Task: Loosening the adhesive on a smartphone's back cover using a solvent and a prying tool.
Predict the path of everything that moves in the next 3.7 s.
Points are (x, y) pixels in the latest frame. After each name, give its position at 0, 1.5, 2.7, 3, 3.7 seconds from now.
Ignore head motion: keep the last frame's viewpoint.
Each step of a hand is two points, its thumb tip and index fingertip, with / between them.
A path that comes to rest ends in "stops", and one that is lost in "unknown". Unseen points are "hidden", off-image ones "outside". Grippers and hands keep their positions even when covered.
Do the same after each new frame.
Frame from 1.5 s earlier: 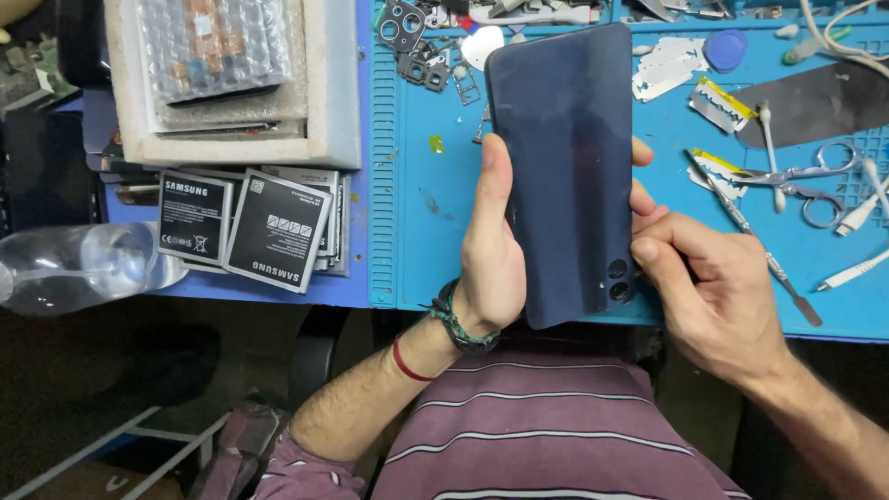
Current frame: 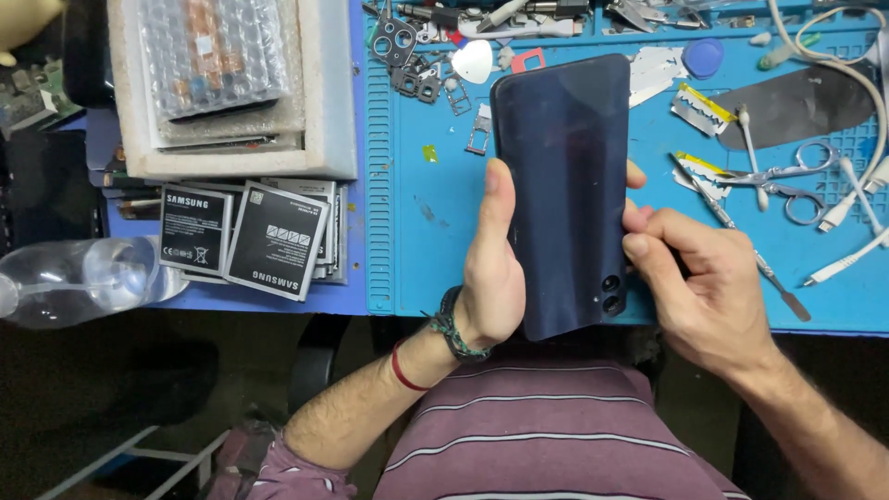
dark blue smartphone: (563, 196) (551, 207) (555, 227) (562, 223) (554, 235)
left hand: (491, 163)/(632, 174) (479, 105)/(581, 71) (476, 126)/(577, 90) (459, 155)/(549, 90) (481, 140)/(583, 99)
right hand: (635, 233)/(648, 275) (616, 238)/(624, 273) (625, 238)/(625, 272) (654, 220)/(643, 259) (615, 243)/(615, 271)

